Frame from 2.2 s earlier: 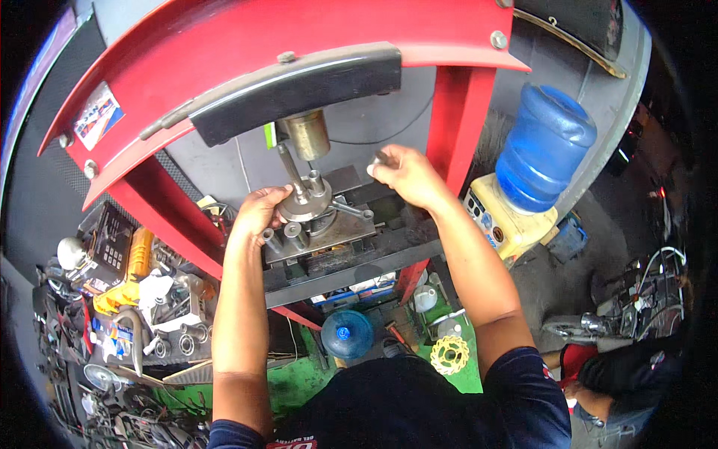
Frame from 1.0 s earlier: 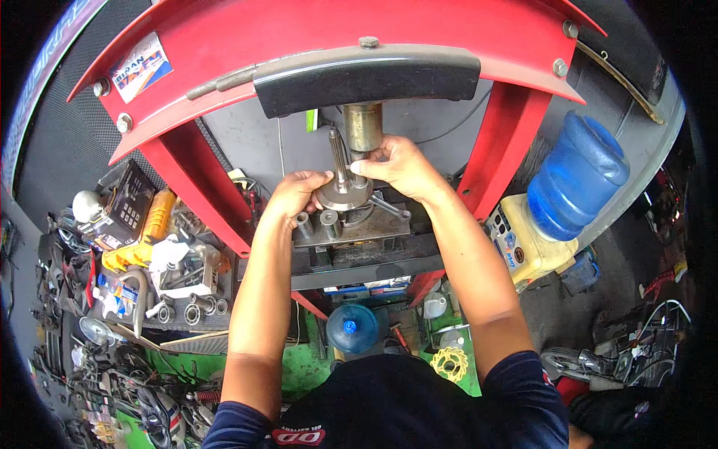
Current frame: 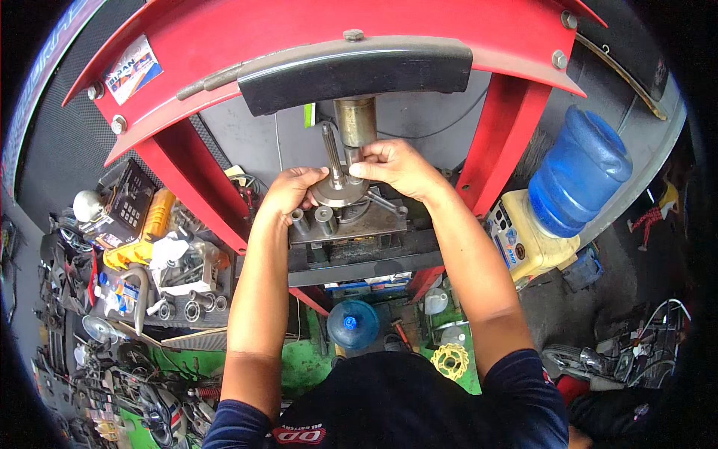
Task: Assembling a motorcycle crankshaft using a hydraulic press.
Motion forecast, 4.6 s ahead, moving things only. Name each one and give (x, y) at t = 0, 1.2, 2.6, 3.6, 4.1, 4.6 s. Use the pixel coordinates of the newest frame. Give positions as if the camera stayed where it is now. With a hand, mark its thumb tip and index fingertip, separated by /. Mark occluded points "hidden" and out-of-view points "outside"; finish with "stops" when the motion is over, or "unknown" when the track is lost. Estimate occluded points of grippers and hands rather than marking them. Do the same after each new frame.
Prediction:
crankshaft with connecting rod: (340, 189) (340, 189) (339, 187) (301, 193) (292, 193) (298, 194)
left hand: (325, 167)/(322, 184) (324, 168)/(324, 184) (323, 168)/(321, 184) (288, 176)/(293, 179) (285, 180)/(283, 172) (294, 179)/(291, 169)
right hand: (354, 172)/(351, 165) (368, 214)/(383, 170) (325, 236)/(347, 234) (468, 184)/(469, 181) (461, 180)/(457, 187) (456, 184)/(456, 184)

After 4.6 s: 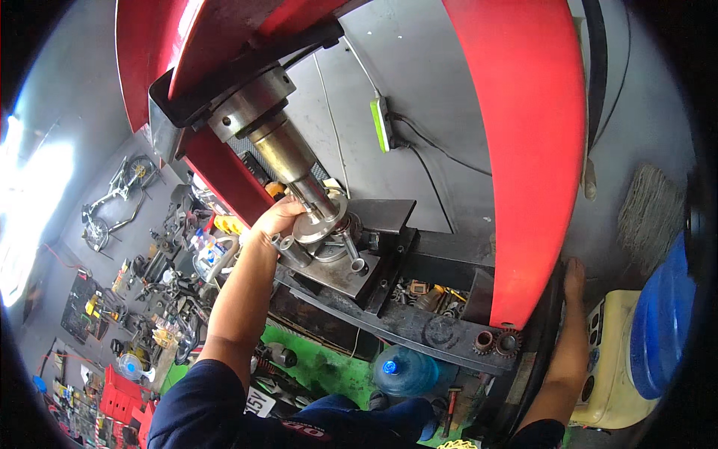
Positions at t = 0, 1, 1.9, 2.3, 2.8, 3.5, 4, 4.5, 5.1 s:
crankshaft with connecting rod: (320, 219) (324, 208) (317, 205) (318, 207) (318, 208) (319, 207) (317, 206) (314, 197) (317, 203)
left hand: (310, 203)/(325, 193) (306, 194)/(327, 191) (301, 192)/(323, 190) (303, 195)/(322, 192) (304, 195)/(324, 193) (303, 195)/(323, 193) (300, 193)/(324, 193) stops
right hand: (571, 256)/(575, 256) (313, 333)/(322, 285) (317, 291)/(329, 254) (318, 291)/(330, 255) (319, 291)/(329, 256) (319, 290)/(330, 255) (287, 304)/(295, 269) (278, 289)/(291, 256) (277, 286)/(290, 253)

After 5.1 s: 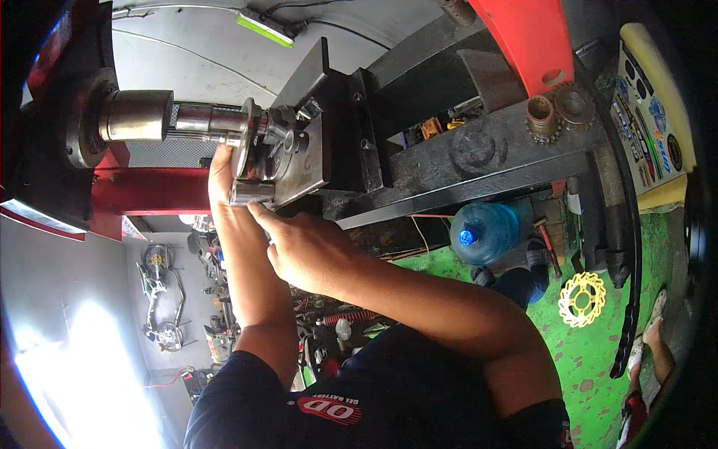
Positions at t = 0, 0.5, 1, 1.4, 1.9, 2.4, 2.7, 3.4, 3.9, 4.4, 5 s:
crankshaft with connecting rod: (247, 135) (249, 134) (250, 135) (249, 135) (250, 135) (249, 134) (249, 134) (266, 139) (290, 136) (297, 133) (290, 137)
left hand: (218, 146)/(245, 124) (221, 142)/(249, 121) (216, 147)/(246, 124) (211, 152)/(246, 123) (221, 148)/(250, 123) (222, 142)/(249, 118) (223, 143)/(249, 119) (235, 141)/(253, 120) (261, 134)/(273, 124) (264, 128)/(276, 128) (263, 130)/(273, 133)
right hand: (273, 244)/(260, 201) (273, 248)/(261, 205) (288, 233)/(281, 170) (296, 233)/(288, 171) (294, 237)/(286, 178) (283, 241)/(271, 201) (281, 239)/(270, 199) (288, 328)/(292, 295) (598, 4)/(591, 5) (567, 29)/(568, 28) (561, 25)/(567, 22)

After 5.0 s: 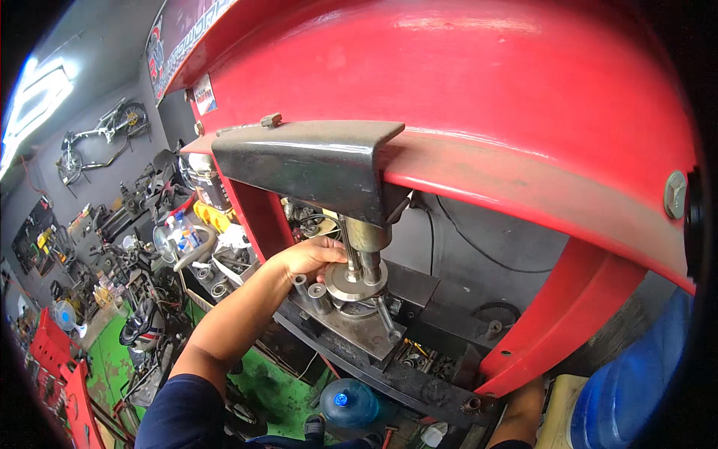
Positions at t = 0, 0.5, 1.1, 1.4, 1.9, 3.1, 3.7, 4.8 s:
long black pump lever: hidden hidden (570, 420) outside (622, 361) outside outside (560, 448)
right hand: (532, 339)/(538, 339) (519, 392)/(521, 386) (569, 400)/(540, 405) (536, 420)/(521, 429) (618, 353)/(586, 364) (514, 446)/outside outside (558, 411)/(537, 417)

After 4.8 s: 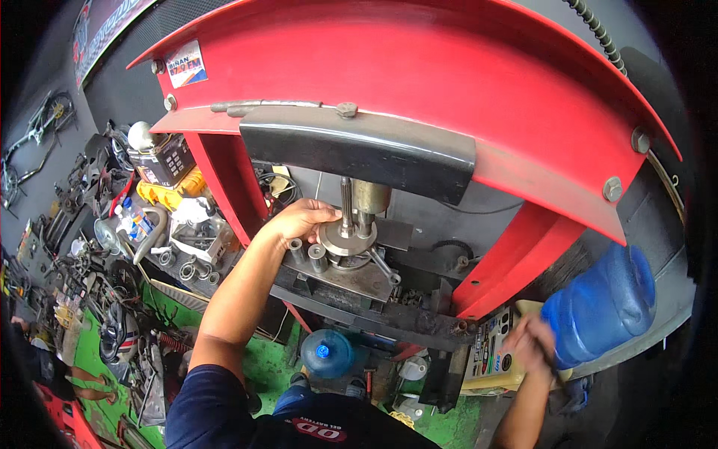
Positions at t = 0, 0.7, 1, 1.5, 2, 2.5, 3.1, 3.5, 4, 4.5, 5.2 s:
long black pump lever: (543, 354) (535, 369) (483, 403) (464, 411) (559, 334) (577, 318) (537, 362) (476, 413) (574, 321) (544, 351) (544, 359)
right hand: (530, 326)/(513, 333) (521, 331)/(511, 342) (495, 363)/(478, 374) (468, 378)/(464, 379) (549, 309)/(529, 321) (580, 302)/(547, 311) (554, 328)/(520, 337) (479, 378)/(474, 382) (570, 307)/(541, 310) (562, 324)/(527, 335) (562, 321)/(522, 330)

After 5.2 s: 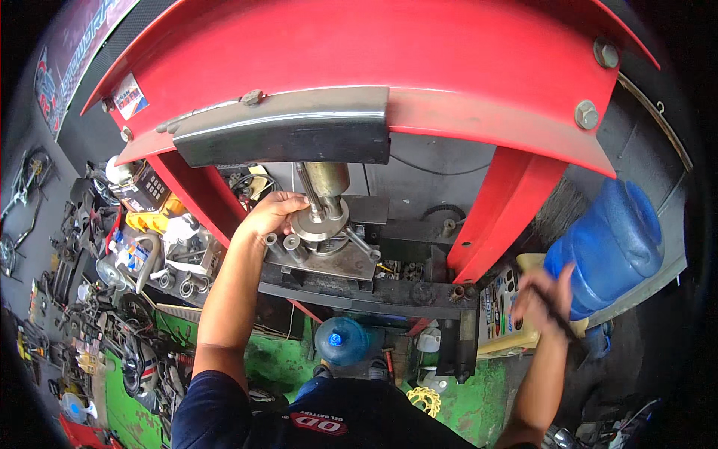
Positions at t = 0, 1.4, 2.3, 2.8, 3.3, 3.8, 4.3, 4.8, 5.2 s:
thick steel pin with small bore: (295, 247) (295, 247) (295, 247) (295, 247) (295, 247) (294, 248) (287, 247) (297, 250) (276, 238)
long black pump lever: (553, 314) (527, 350) (467, 392) (476, 378) (474, 384) (469, 378) stops
left hand: (307, 199)/(311, 207) (308, 199)/(312, 209) (279, 255)/(272, 241) (189, 287)/(189, 293) (198, 247)/(191, 241) (294, 261)/(282, 252) (283, 259)/(273, 257) (294, 258)/(279, 260) (276, 247)/(259, 248)
right hand: (565, 271)/(524, 287) (533, 308)/(507, 322) (468, 364)/(462, 360) (476, 363)/(469, 357) (473, 366)/(467, 358) (466, 365)/(460, 354) stops

